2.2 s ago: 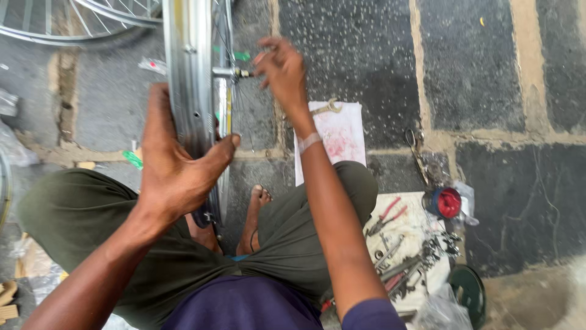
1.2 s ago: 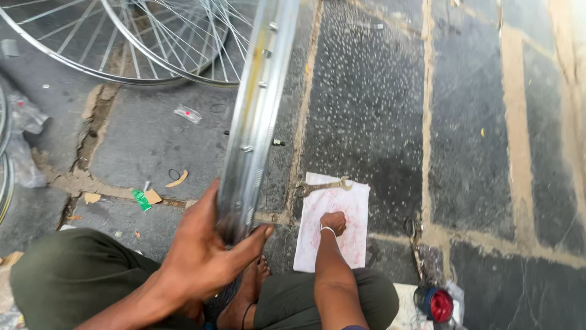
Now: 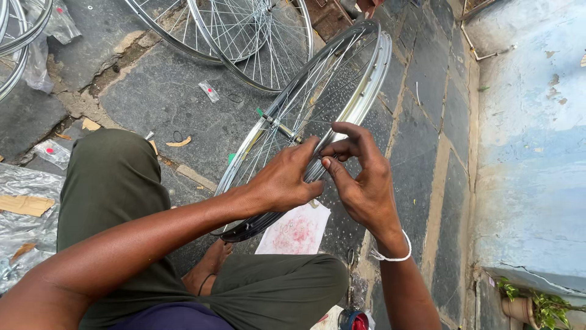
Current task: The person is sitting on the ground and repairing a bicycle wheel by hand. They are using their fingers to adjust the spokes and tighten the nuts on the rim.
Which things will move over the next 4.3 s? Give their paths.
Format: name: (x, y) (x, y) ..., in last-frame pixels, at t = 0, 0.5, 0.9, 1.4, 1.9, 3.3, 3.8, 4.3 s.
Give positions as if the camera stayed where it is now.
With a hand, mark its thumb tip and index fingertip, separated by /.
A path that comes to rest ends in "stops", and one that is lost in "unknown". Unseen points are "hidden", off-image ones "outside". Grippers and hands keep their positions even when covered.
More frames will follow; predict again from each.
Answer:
silver spoked bicycle wheel: (302, 128) (303, 130) (305, 132) (310, 129) (318, 122) (312, 134) (309, 132) (302, 132)
left hand: (319, 187)/(316, 158) (327, 185)/(326, 156) (326, 185)/(324, 160) (325, 183)/(322, 159) (299, 149)/(299, 135) (284, 133)/(280, 110) (280, 138)/(271, 94) (285, 177)/(275, 147)
right hand: (326, 161)/(334, 128) (322, 163)/(328, 134) (322, 163)/(324, 149) (317, 161)/(326, 158) (301, 154)/(283, 143) (276, 135)/(251, 139) (272, 151)/(277, 125) (318, 133)/(321, 128)

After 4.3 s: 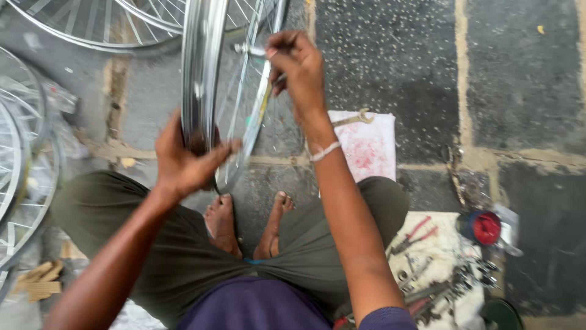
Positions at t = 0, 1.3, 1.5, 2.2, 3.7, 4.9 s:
silver spoked bicycle wheel: (227, 69) (232, 39) (227, 43) (217, 64) (182, 49) (203, 54)
small metal spoke nipple: hidden hidden (339, 36) (248, 76) hidden hidden
left hand: (241, 132)/(211, 105) (271, 114)/(265, 80) (273, 114)/(258, 72) (287, 114)/(277, 78) (124, 87)/(122, 55) (121, 100)/(114, 83)
right hand: (270, 52)/(272, 42) (345, 87)/(340, 87) (341, 48)/(334, 43) (257, 81)/(244, 62) (162, 89)/(144, 69) (144, 99)/(134, 70)

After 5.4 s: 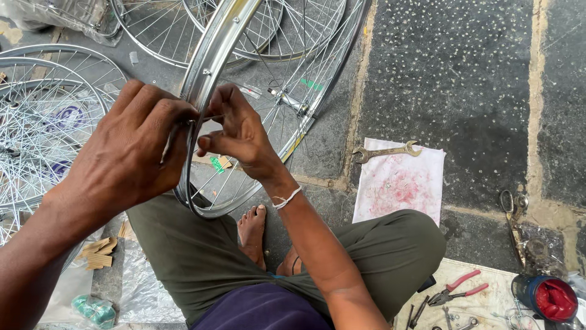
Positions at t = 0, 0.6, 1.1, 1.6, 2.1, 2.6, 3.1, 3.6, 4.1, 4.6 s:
silver spoked bicycle wheel: (266, 96) (267, 99) (264, 98) (268, 91) (284, 88) (278, 80) (271, 93) (280, 82) (299, 56) (298, 81)
left hand: (185, 132)/(185, 110) (192, 126)/(186, 93) (193, 115)/(184, 90) (197, 137)/(202, 156) (289, 151)/(270, 105) (287, 158)/(268, 123) (288, 137)/(280, 94) (300, 126)/(288, 107) (309, 129)/(302, 92) (324, 135)/(308, 87)
right hand: (203, 137)/(211, 111) (209, 127)/(203, 102) (205, 137)/(212, 113) (276, 126)/(281, 117) (297, 129)/(301, 110) (310, 107)/(312, 113) (297, 112)/(296, 91) (410, 182)/(422, 187) (420, 180)/(423, 184) (325, 125)/(324, 113)

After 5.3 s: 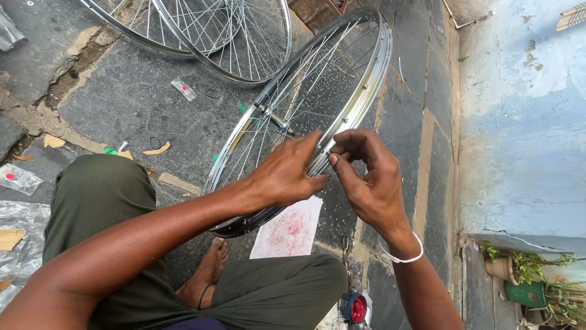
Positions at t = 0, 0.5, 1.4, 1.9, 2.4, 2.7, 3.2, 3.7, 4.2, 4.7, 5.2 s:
silver spoked bicycle wheel: (300, 122) (299, 124) (304, 121) (301, 119) (307, 129) (315, 135) (315, 129) (311, 130) (297, 117) (309, 122) (317, 113)
left hand: (325, 182)/(318, 156) (325, 183)/(321, 154) (332, 179)/(325, 153) (298, 131)/(285, 136) (279, 139)/(279, 109) (281, 136)/(273, 112) (277, 136)/(270, 111) (273, 133)/(269, 106) (263, 174)/(241, 123) (307, 150)/(298, 132) (303, 187)/(298, 160)
right hand: (333, 157)/(335, 144) (328, 155)/(329, 139) (322, 152)/(331, 151) (317, 136)/(309, 134) (263, 148)/(258, 121) (273, 151)/(268, 118) (273, 148)/(267, 125) (269, 141)/(251, 125) (292, 124)/(295, 123) (271, 207)/(277, 213) (276, 203)/(278, 208)

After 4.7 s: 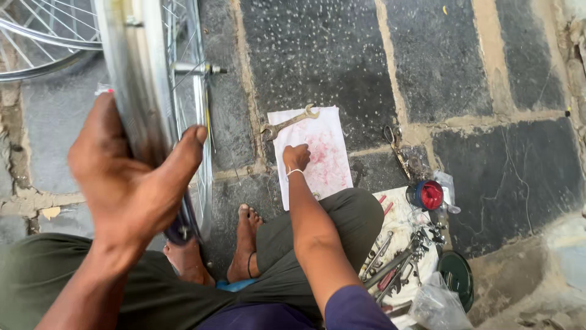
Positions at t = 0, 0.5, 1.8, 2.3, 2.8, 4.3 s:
silver spoked bicycle wheel: (160, 87) (182, 53) (141, 133) (108, 134) (114, 99) (159, 95)
small metal spoke nipple: hidden hidden (192, 148) (110, 153) (16, 158) hidden
left hand: (190, 129)/(159, 111) (227, 174)/(201, 142) (228, 178)/(205, 138) (104, 171)/(103, 142) outside (47, 153)/(55, 96)
right hand: (292, 144)/(302, 145) (294, 137)/(300, 139) (199, 148)/(187, 115) outside outside outside

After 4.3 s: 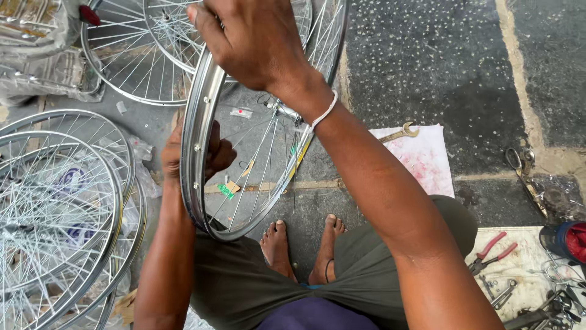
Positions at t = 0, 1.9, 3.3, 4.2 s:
silver spoked bicycle wheel: (261, 105) (246, 94) (262, 89) (265, 81)
left hand: (193, 142)/(202, 107) (213, 177)/(186, 140) (286, 145)/(261, 106) (279, 173)/(256, 133)
right hand: (195, 3)/(212, 26) (294, 29)/(302, 33) (345, 91)/(351, 83) (378, 96)/(380, 94)

